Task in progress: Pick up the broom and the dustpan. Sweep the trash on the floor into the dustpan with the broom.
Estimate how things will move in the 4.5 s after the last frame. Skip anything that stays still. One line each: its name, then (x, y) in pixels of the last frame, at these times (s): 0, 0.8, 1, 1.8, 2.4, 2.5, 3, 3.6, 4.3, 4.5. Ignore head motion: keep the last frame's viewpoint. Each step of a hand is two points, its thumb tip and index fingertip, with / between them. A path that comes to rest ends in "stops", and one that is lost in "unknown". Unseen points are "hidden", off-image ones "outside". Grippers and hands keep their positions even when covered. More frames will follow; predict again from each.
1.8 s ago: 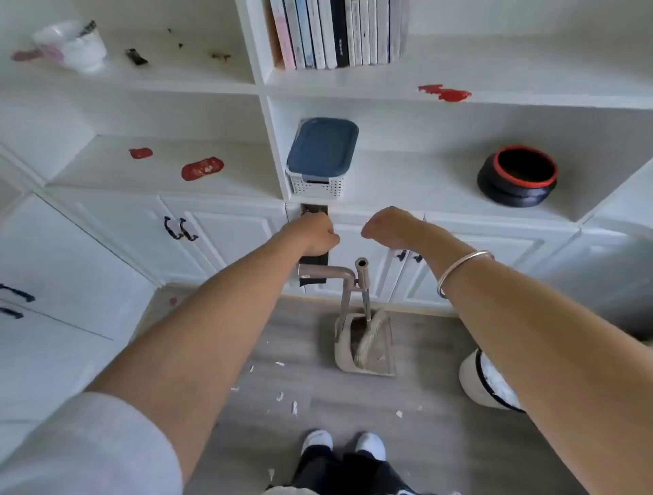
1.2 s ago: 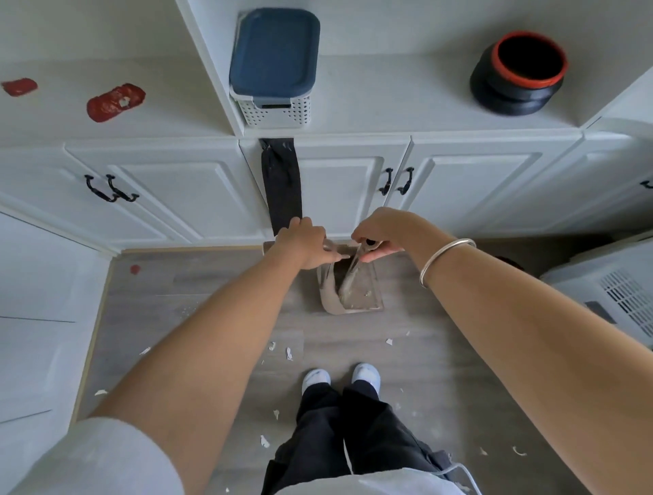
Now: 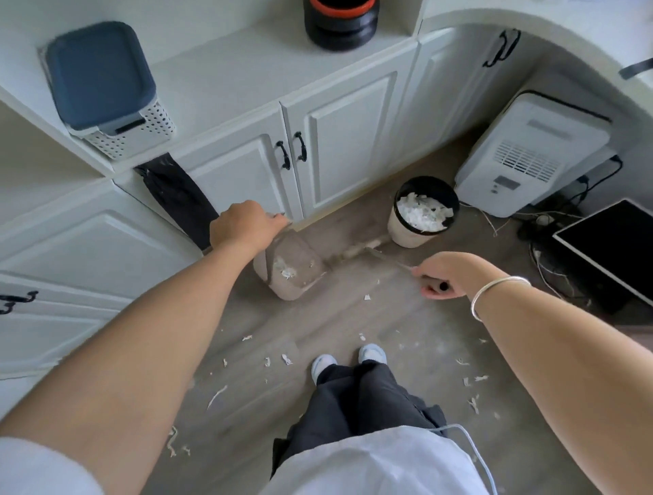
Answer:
beige long-handled broom: (380, 254) (449, 357) (491, 406) (644, 443) (609, 314) (603, 310) (552, 372) (489, 420) (412, 324) (392, 340)
beige long-handled dustpan: (288, 265) (369, 311) (408, 339) (557, 393) (587, 239) (589, 229) (590, 283) (526, 326) (514, 294) (501, 310)
left hand: (283, 216)/(266, 234) (353, 244)/(324, 266) (393, 258)/(361, 278) (605, 302)/(564, 301) outside/(629, 192) outside/(628, 186) outside (635, 303)/(600, 282) (615, 300)/(592, 277) (599, 313)/(577, 292)
right hand: (417, 282)/(418, 282) (495, 399)/(501, 409) (545, 458)/(547, 469) outside (614, 376)/(599, 379) (595, 378)/(583, 380) (533, 434)/(516, 451) (446, 489)/(443, 494) (361, 376)/(362, 385) (342, 392)/(342, 408)

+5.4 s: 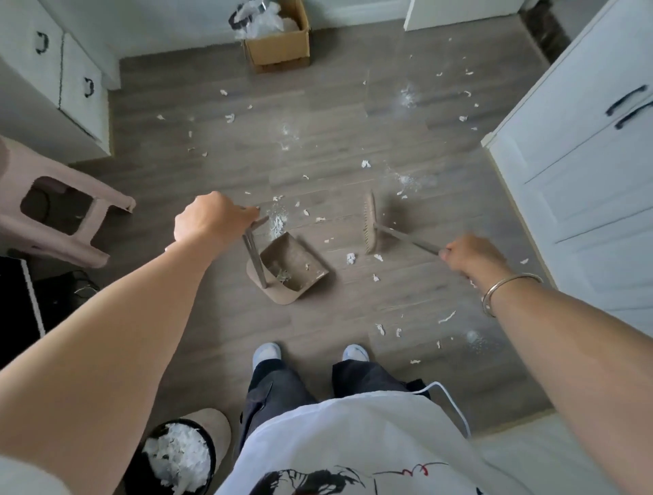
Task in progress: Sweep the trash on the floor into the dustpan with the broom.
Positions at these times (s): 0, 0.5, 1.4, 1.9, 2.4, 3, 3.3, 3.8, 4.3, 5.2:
beige long-handled broom: (391, 232) (444, 311) (555, 416) (527, 387) (472, 360) (441, 408) (409, 351) (449, 343) (471, 323) (446, 343)
beige long-handled dustpan: (284, 268) (309, 241) (450, 304) (461, 309) (422, 291) (361, 299) (334, 303) (356, 308) (415, 314) (412, 323)
left hand: (251, 209)/(231, 229) (319, 183)/(294, 191) (438, 246)/(403, 248) (449, 246)/(414, 249) (421, 235)/(388, 238) (363, 238)/(329, 238) (336, 248)/(306, 245) (366, 267)/(334, 272) (421, 274)/(393, 279) (401, 273)/(374, 283)
right hand: (445, 253)/(449, 255) (464, 356)/(480, 364) (551, 471)/(547, 473) (518, 432)/(525, 431) (492, 417)/(491, 413) (434, 444)/(441, 451) (392, 396)/(399, 401) (454, 400)/(458, 408) (488, 383)/(492, 382) (467, 395)/(457, 400)

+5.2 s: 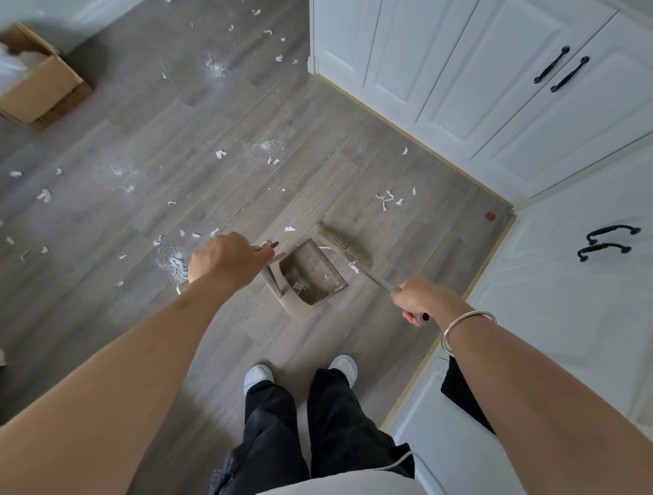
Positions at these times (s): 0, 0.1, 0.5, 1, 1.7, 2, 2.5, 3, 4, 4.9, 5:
beige long-handled broom: (360, 268) (345, 279) (354, 272) (330, 290) (325, 272) (302, 290) (295, 282) (255, 300) (456, 167) (438, 149) (439, 138)
beige long-handled dustpan: (305, 278) (302, 282) (285, 292) (263, 299) (239, 305) (237, 303) (217, 310) (196, 316) (372, 170) (409, 132) (405, 121)
left hand: (264, 241)/(242, 269) (263, 243)/(243, 269) (260, 246)/(237, 273) (236, 260)/(212, 285) (208, 265)/(183, 291) (197, 271)/(170, 298) (183, 274)/(146, 303) (168, 282)/(139, 309) (351, 137)/(333, 155) (384, 92)/(376, 108) (382, 83)/(371, 101)
right hand: (400, 299)/(398, 307) (387, 311)/(387, 320) (407, 302)/(413, 305) (368, 321)/(372, 321) (361, 309)/(364, 311) (332, 324)/(338, 325) (344, 305)/(349, 309) (300, 328)/(307, 318) (487, 204)/(483, 208) (509, 161)/(499, 166) (506, 154)/(498, 158)

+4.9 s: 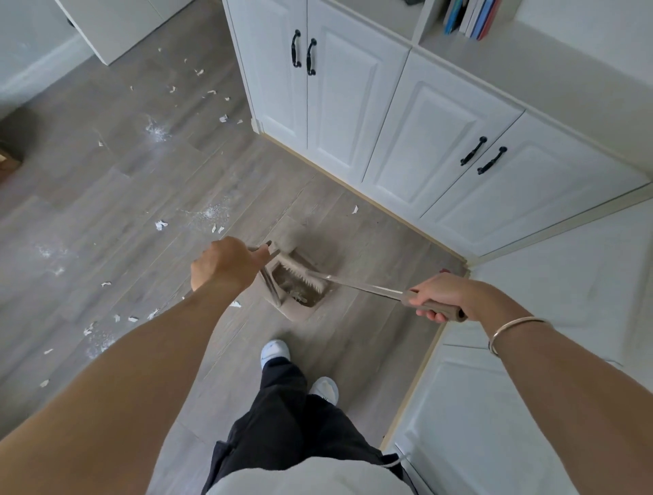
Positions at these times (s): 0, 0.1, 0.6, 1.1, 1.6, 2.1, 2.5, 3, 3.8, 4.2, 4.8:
beige long-handled broom: (342, 282) (342, 270) (383, 207) (384, 183) (346, 191) (346, 171) (305, 208) (298, 175) (227, 155) (165, 186) (134, 171)
beige long-handled dustpan: (295, 286) (290, 274) (284, 222) (316, 192) (314, 191) (278, 202) (267, 212) (248, 210) (118, 212) (90, 205) (69, 214)
left hand: (265, 242)/(253, 268) (262, 233)/(247, 259) (267, 185)/(247, 207) (284, 167)/(272, 184) (283, 160)/(276, 178) (231, 185)/(215, 204) (228, 192)/(214, 212) (195, 195)/(193, 220) (51, 213)/(52, 234) (34, 198)/(32, 224) (13, 214)/(14, 241)
right hand: (413, 301)/(407, 299) (409, 294)/(404, 292) (409, 247)/(408, 243) (412, 214)/(410, 217) (399, 189)/(400, 197) (383, 185)/(387, 190) (348, 207)/(351, 211) (344, 176)/(345, 180) (255, 169)/(254, 173) (195, 185)/(201, 189) (172, 159)/(174, 161)

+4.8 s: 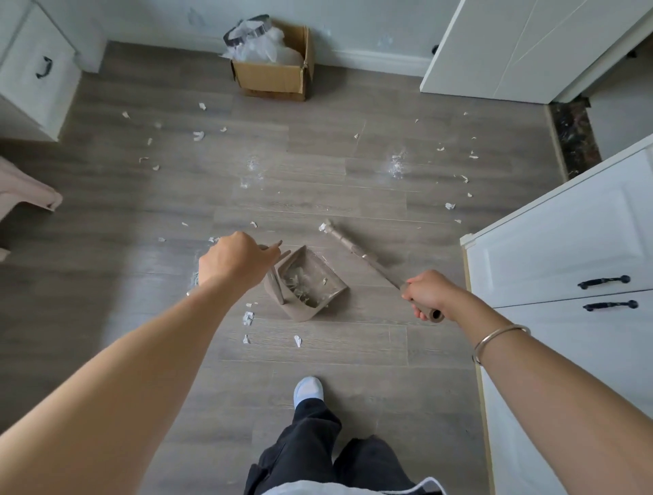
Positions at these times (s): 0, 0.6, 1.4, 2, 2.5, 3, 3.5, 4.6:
beige long-handled broom: (371, 262) (339, 280) (362, 233) (332, 251) (256, 338) (99, 382) (63, 473) (129, 313)
beige long-handled dustpan: (304, 283) (292, 294) (298, 266) (218, 327) (46, 414) outside outside (14, 414)
left hand: (277, 242)/(256, 269) (269, 251)/(248, 279) (237, 264)/(228, 306) (143, 343)/(145, 388) outside outside outside outside
right hand: (408, 296)/(405, 286) (403, 298)/(396, 290) (393, 255)/(392, 257) (369, 267)/(365, 268) (272, 373)/(269, 373) (142, 394)/(142, 389) (143, 428)/(153, 423) (206, 269)/(199, 273)

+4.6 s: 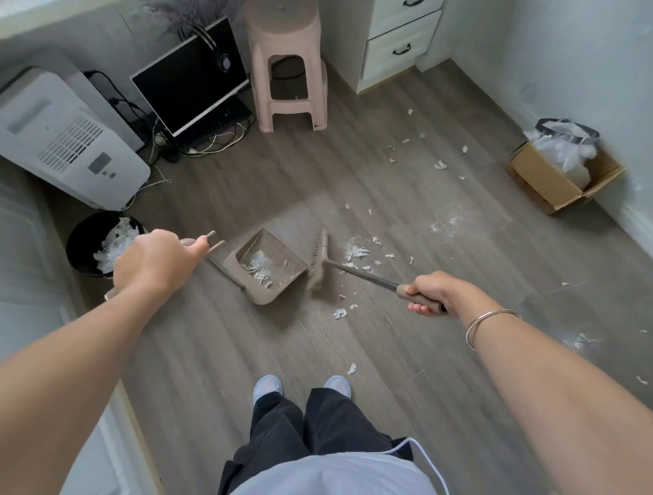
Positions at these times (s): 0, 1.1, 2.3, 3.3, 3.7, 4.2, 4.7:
beige long-handled broom: (345, 268) (367, 314) (325, 238) (345, 199) (331, 163) (346, 153) (400, 163)
beige long-handled dustpan: (262, 266) (210, 253) (229, 167) (270, 106) (262, 93) (263, 90) (293, 111)
left hand: (199, 235)/(176, 263) (197, 196)/(170, 211) (218, 119)/(190, 130) (275, 64)/(247, 66) (262, 52)/(238, 54) (273, 54)/(248, 56) (295, 75)/(268, 79)
right hand: (413, 295)/(412, 296) (383, 366)/(380, 368) (321, 265)/(315, 260) (341, 228)/(337, 222) (322, 184)/(318, 178) (340, 182)/(341, 181) (403, 201)/(395, 195)

